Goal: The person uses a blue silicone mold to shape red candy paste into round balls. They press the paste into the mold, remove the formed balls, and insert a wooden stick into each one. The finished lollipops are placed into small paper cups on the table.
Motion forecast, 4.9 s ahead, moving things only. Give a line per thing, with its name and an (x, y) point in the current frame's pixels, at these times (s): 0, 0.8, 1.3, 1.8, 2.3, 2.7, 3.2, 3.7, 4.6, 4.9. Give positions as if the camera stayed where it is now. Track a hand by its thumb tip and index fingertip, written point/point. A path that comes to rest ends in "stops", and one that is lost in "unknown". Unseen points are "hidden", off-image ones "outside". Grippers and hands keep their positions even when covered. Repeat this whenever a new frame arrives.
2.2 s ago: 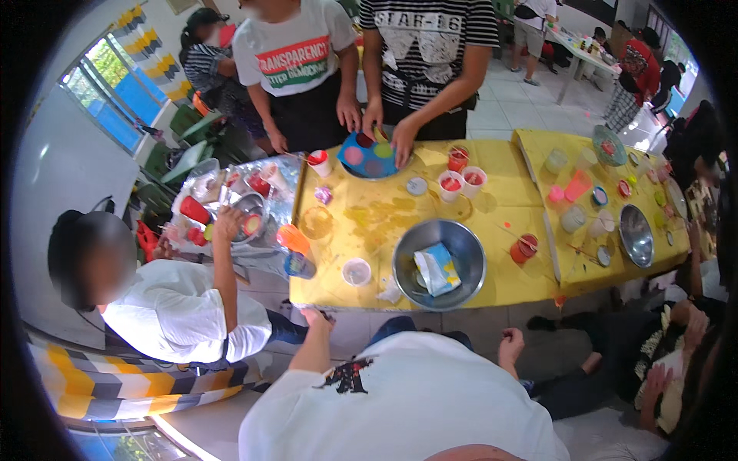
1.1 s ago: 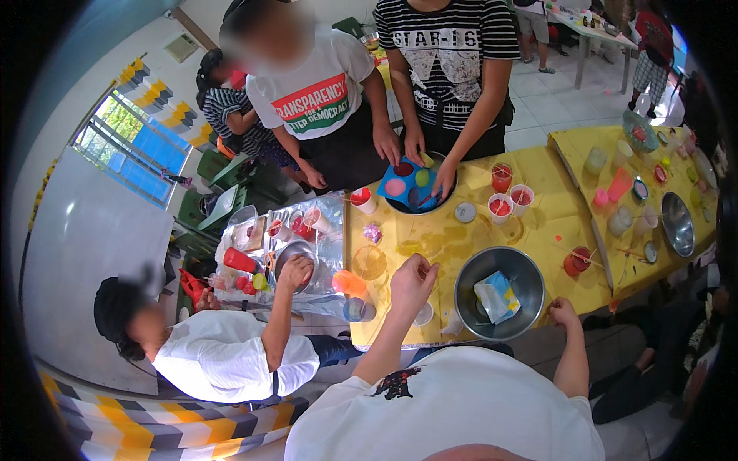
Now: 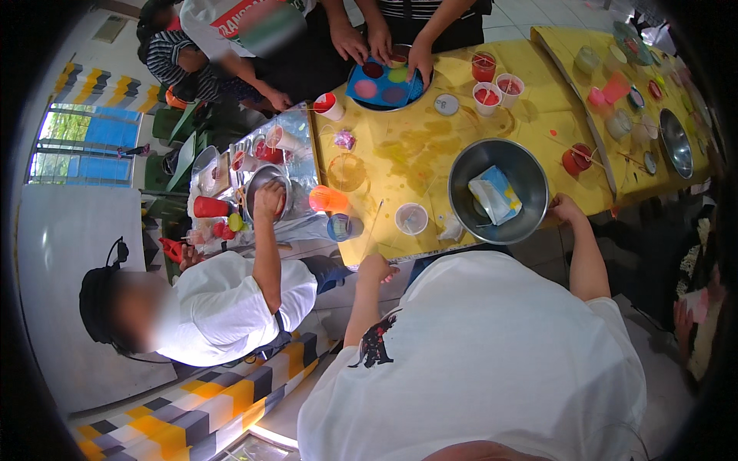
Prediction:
right hand: (545, 214)/(552, 206) (539, 215)/(547, 205) (560, 201)/(559, 198) (434, 101)/(426, 96) (406, 87)/(408, 74) (413, 84)/(414, 78) (416, 83)/(414, 80) (410, 88)/(406, 84) (458, 119)/(447, 99) (566, 164)/(565, 153)

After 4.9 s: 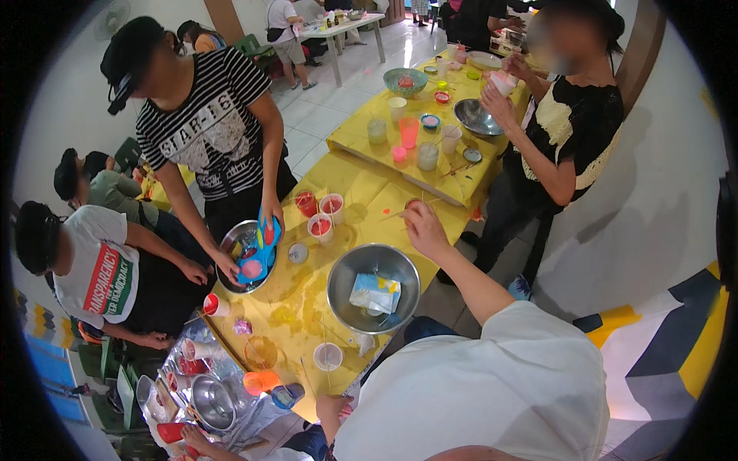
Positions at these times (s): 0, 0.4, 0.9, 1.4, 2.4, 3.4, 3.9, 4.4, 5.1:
right hand: (403, 226)/(396, 219) (429, 244)/(426, 237) (420, 250)/(419, 241) stops

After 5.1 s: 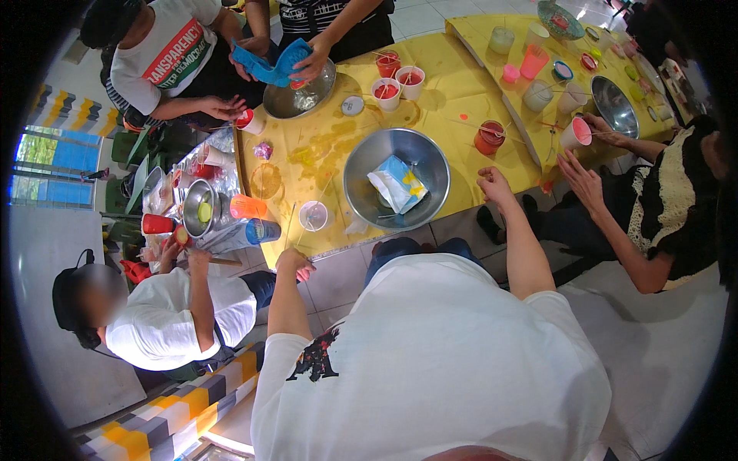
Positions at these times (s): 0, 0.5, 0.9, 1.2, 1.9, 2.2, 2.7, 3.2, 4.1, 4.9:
blue silicone mold: (272, 66) (272, 66) (272, 66) (272, 66) (272, 66) (272, 66) (272, 66) (272, 66) (272, 66) (317, 153)
left hand: (314, 272)/(307, 276) (315, 272)/(307, 276) (315, 271)/(307, 275) (315, 271)/(308, 275) (316, 271)/(307, 276) (315, 271)/(307, 276) (314, 267)/(307, 273) (300, 260)/(296, 268) (297, 192)/(293, 191) (308, 196)/(308, 201)
right hand: (478, 181)/(480, 174) (478, 181)/(480, 174) (479, 181)/(481, 174) (481, 180)/(481, 174) (481, 180)/(481, 173) (481, 180)/(480, 175) (481, 180)/(481, 175) (485, 179)/(486, 174) (488, 178)/(491, 174) (414, 134)/(415, 130)

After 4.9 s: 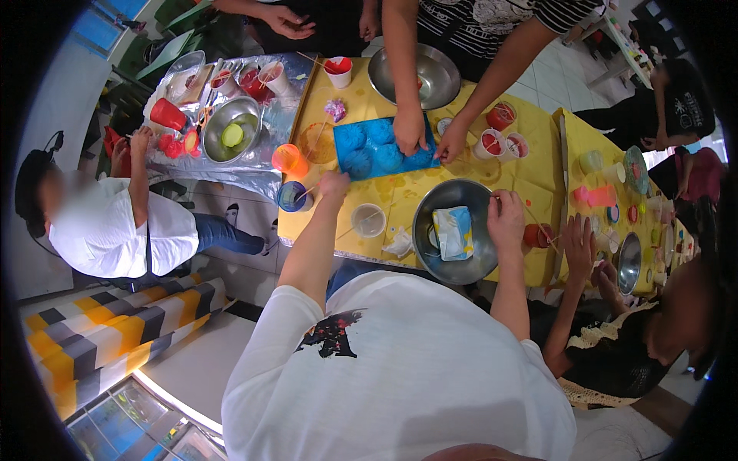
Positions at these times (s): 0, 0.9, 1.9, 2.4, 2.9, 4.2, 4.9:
left hand: (344, 177)/(340, 181) (341, 164)/(344, 151) (344, 170)/(353, 154) (338, 173)/(328, 162) (342, 166)/(336, 166) (386, 193)/(389, 184) (380, 167)/(374, 157)
right hand: (494, 201)/(496, 196) (508, 237)/(510, 232) (506, 245)/(509, 242) (503, 242)/(505, 239) (498, 227)/(499, 224) (383, 135)/(392, 133) (385, 152)/(395, 148)

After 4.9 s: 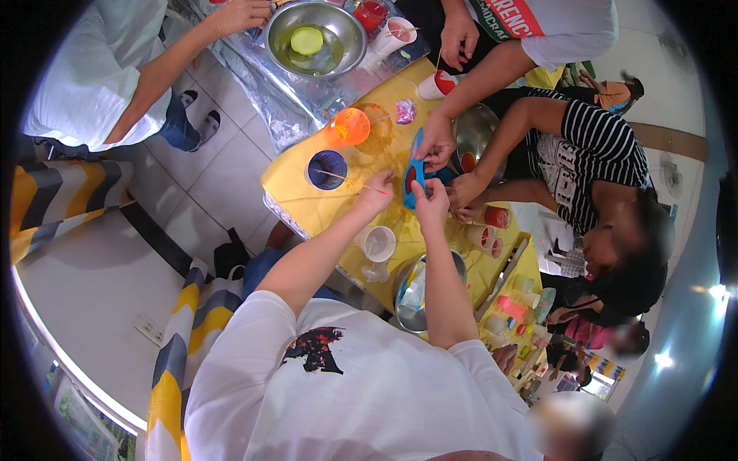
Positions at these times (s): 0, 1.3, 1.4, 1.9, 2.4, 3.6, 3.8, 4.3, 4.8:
dark red molded piece: (411, 179) (411, 179) (411, 179) (411, 179) (409, 177) (402, 174) (399, 174) (391, 172) (379, 170)
left hand: (390, 185)/(388, 170) (402, 188)/(399, 174) (403, 188)/(400, 175) (404, 191)/(403, 175) (403, 192)/(408, 177) (398, 158)/(410, 162) (393, 158)/(408, 162) (381, 156)/(398, 162) (363, 157)/(382, 159)
right hand: (412, 182)/(421, 185) (417, 179)/(424, 187) (418, 179)/(424, 188) (421, 179)/(426, 187) (421, 179)/(425, 187) (422, 178)/(425, 183) (425, 178)/(427, 183) (427, 179)/(427, 184) (420, 184)/(425, 183)

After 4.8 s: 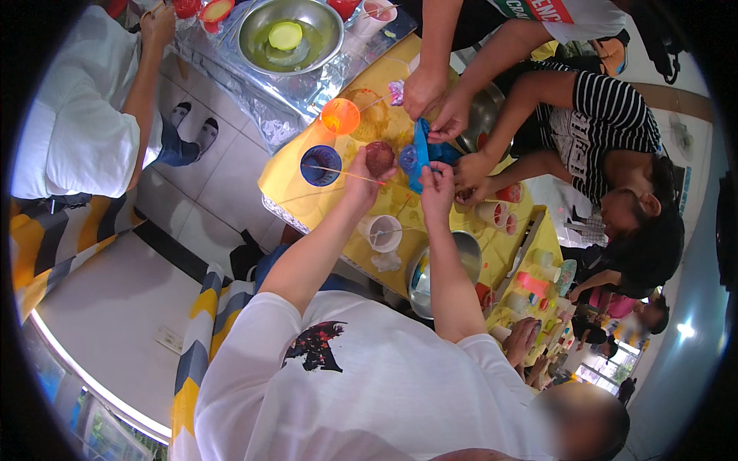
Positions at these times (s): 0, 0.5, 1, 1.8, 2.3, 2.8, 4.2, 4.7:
dark red molded piece: (379, 158) (421, 184) (513, 267) (521, 335) (514, 317) (519, 313) (519, 330) (519, 313)
left hand: (361, 146)/(382, 146) (394, 165)/(423, 165) (491, 231)/(512, 236) (514, 301)/(516, 310) (502, 282)/(505, 294) (506, 281)/(510, 289) (495, 331)/(527, 302) (509, 284)/(516, 285)
right hand: (424, 167)/(429, 166) (443, 199)/(450, 186) (502, 271)/(520, 256) (509, 341)/(524, 334) (488, 324)/(507, 317) (490, 318)/(514, 310) (486, 325)/(517, 295) (482, 319)/(524, 302)

